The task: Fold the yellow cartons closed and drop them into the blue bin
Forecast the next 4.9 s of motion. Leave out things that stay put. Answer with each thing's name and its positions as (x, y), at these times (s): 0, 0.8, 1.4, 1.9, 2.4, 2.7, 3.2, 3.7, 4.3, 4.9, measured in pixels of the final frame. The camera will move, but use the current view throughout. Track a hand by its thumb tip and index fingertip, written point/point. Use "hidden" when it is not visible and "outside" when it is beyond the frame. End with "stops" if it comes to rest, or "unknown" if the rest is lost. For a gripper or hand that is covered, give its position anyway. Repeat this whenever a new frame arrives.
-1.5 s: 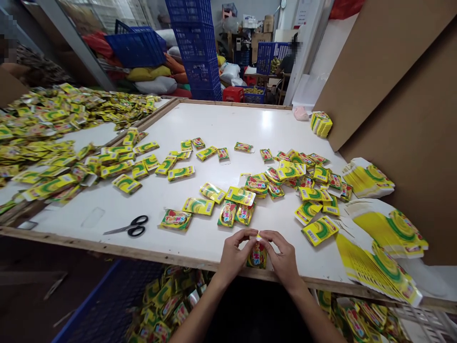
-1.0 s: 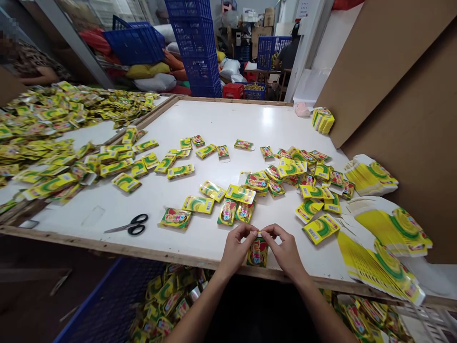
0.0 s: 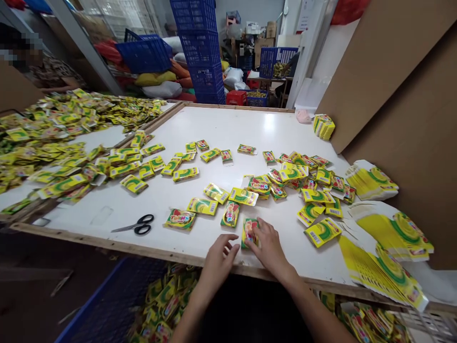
yellow carton: (250, 232) (261, 249) (261, 251) (262, 252) (261, 251) (250, 250) hidden hidden hidden hidden
yellow carton: (323, 232) (323, 232) (323, 232) (323, 232) (323, 232) (323, 232) (289, 247) (265, 242) (258, 247) (258, 249)
left hand: (239, 245)/(240, 238) (261, 244)/(252, 231) (262, 246)/(262, 238) (262, 240)/(262, 236) (261, 241)/(264, 239) (243, 242)/(248, 238) (227, 257)/(231, 244) (264, 238)/(264, 230) (260, 238)/(258, 230) (259, 233)/(260, 233)
right hand: (248, 238)/(249, 233) (268, 246)/(269, 232) (270, 236)/(268, 227) (268, 242)/(265, 237) (269, 242)/(265, 240) (286, 240)/(285, 227) (296, 234)/(304, 224) (277, 235)/(278, 230) (268, 233)/(264, 229) (263, 233)/(260, 233)

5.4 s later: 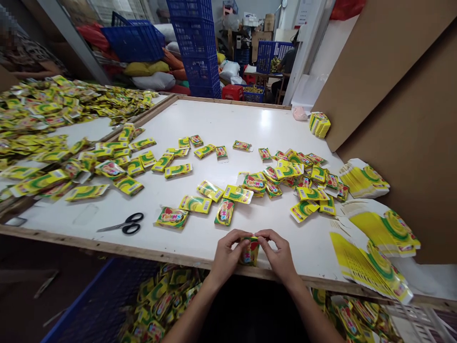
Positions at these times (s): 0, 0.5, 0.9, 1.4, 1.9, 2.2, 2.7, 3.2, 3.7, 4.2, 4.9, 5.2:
yellow carton: (225, 212) (225, 212) (237, 229) (249, 250) (247, 252) (248, 251) (223, 258) hidden hidden hidden hidden hidden
yellow carton: (238, 194) (238, 194) (238, 194) (238, 194) (238, 194) (238, 194) (238, 194) (241, 228) (256, 251) (257, 254) (258, 251) (258, 250)
left hand: (245, 239)/(250, 236) (222, 230)/(216, 217) (235, 231)/(227, 218) (250, 243)/(249, 237) (247, 241)/(251, 237) (249, 235)/(250, 235) (219, 244)/(224, 242) (237, 238)/(236, 225) (255, 241)/(256, 237) (255, 239)/(258, 237) (257, 234)/(257, 234) (256, 242)/(258, 235)
right hand: (259, 238)/(255, 236) (239, 221)/(237, 221) (242, 231)/(245, 223) (256, 239)/(250, 239) (254, 242)/(251, 238) (255, 237)/(254, 236) (257, 223)/(255, 221) (249, 225)/(242, 224) (263, 238)/(259, 233) (261, 240)/(256, 237) (263, 235)/(260, 236) (264, 241)/(261, 234)

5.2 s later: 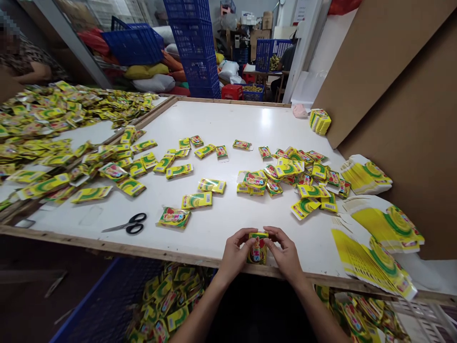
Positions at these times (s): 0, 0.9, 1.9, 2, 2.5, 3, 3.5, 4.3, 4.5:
yellow carton: (258, 248) (184, 269) hidden hidden hidden hidden hidden hidden hidden
yellow carton: (255, 179) (252, 181) (254, 243) (255, 245) (253, 248) (254, 248) (254, 248) hidden hidden
yellow carton: (304, 208) (304, 208) (304, 208) (304, 208) (304, 208) (304, 208) (304, 208) (256, 244) (257, 246)
left hand: (257, 240)/(259, 233) (181, 258)/(184, 253) (252, 240)/(250, 225) (253, 243)/(252, 226) (252, 236)/(252, 226) (255, 232)/(255, 231) (255, 238)/(259, 234) (254, 245)/(251, 229) (255, 244)/(254, 232)
right hand: (265, 239)/(262, 233) (255, 189)/(257, 175) (263, 237)/(265, 227) (264, 238)/(264, 229) (261, 232)/(258, 228) (260, 233)/(257, 230) (262, 238)/(258, 236) (270, 224)/(268, 226) (266, 235)/(267, 231)

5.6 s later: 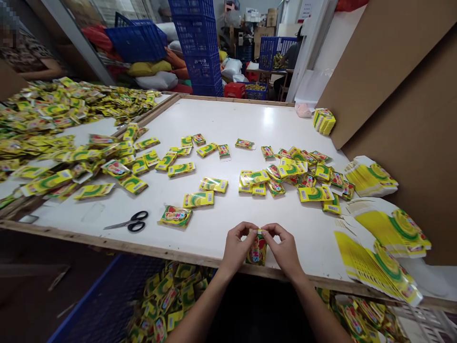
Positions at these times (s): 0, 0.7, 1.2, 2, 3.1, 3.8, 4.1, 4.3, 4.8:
yellow carton: (257, 249) (178, 282) hidden hidden hidden hidden hidden hidden hidden
yellow carton: (175, 216) (175, 216) (189, 219) (258, 247) (259, 250) (258, 252) (255, 252) (212, 265) hidden
yellow carton: (199, 199) (199, 199) (199, 199) (199, 199) (199, 199) (199, 199) (199, 199) (199, 199) (210, 205)
left hand: (257, 231)/(258, 231) (188, 245)/(188, 237) (192, 222)/(179, 216) (258, 243)/(254, 229) (259, 238)/(260, 235) (258, 238)/(261, 238) (251, 243)/(257, 238) (215, 244)/(220, 241) (210, 212)/(206, 201)
right hand: (263, 232)/(262, 232) (264, 235)/(260, 233) (257, 240)/(252, 239) (269, 243)/(268, 233) (264, 240)/(262, 235) (266, 239)/(263, 240) (267, 243)/(261, 239) (269, 239)/(263, 236) (256, 241)/(250, 238)

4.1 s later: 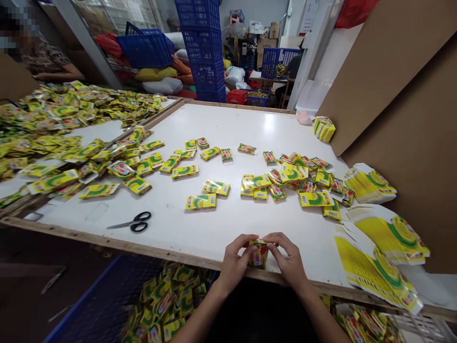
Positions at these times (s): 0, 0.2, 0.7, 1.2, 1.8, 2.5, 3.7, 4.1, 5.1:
yellow carton: (257, 253) (215, 264) hidden hidden hidden hidden hidden hidden hidden
yellow carton: (201, 202) (201, 202) (212, 207) (253, 245) (258, 251) (258, 251) (201, 264) hidden hidden
yellow carton: (216, 188) (216, 188) (216, 188) (216, 188) (216, 188) (216, 188) (216, 188) (222, 188) (259, 248)
left hand: (253, 245)/(259, 240) (217, 244)/(223, 242) (212, 214)/(209, 203) (251, 233)/(246, 219) (258, 238)/(260, 235) (260, 233)/(261, 235) (214, 238)/(217, 232) (230, 196)/(227, 186) (258, 246)/(260, 234)
right hand: (269, 245)/(263, 241) (270, 241)/(265, 238) (258, 243)/(252, 240) (260, 241)/(264, 228) (267, 236)/(261, 231) (265, 234)/(262, 236) (272, 241)/(268, 240) (263, 239)/(258, 237) (270, 244)/(267, 234)

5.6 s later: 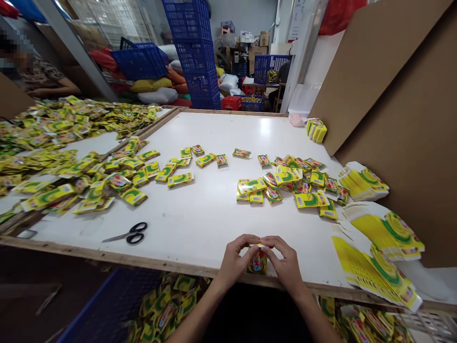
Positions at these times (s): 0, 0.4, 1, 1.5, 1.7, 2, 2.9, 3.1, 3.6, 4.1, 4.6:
yellow carton: (257, 259) (258, 257) (207, 282) hidden hidden hidden hidden hidden hidden hidden hidden
yellow carton: (251, 186) (251, 186) (251, 186) (251, 191) (243, 243) (253, 254) (255, 255) (255, 256) (209, 270) hidden hidden
yellow carton: (256, 197) (256, 197) (256, 197) (256, 197) (256, 197) (256, 197) (256, 197) (256, 197) (256, 197) (256, 229) (263, 252)
left hand: (258, 247)/(261, 243) (259, 242)/(260, 242) (211, 260)/(215, 259) (234, 243)/(234, 234) (244, 237)/(237, 225) (255, 246)/(255, 245) (258, 239)/(257, 237) (256, 242)/(257, 241) (209, 248)/(212, 246) (245, 237)/(239, 227) (260, 250)/(260, 233)
right hand: (264, 247)/(259, 245) (265, 242)/(262, 243) (260, 215)/(256, 208) (247, 204)/(246, 196) (251, 233)/(248, 229) (261, 244)/(258, 241) (260, 238)/(258, 239) (261, 242)/(258, 242) (253, 208)/(256, 201) (266, 227)/(260, 227) (266, 249)/(264, 240)

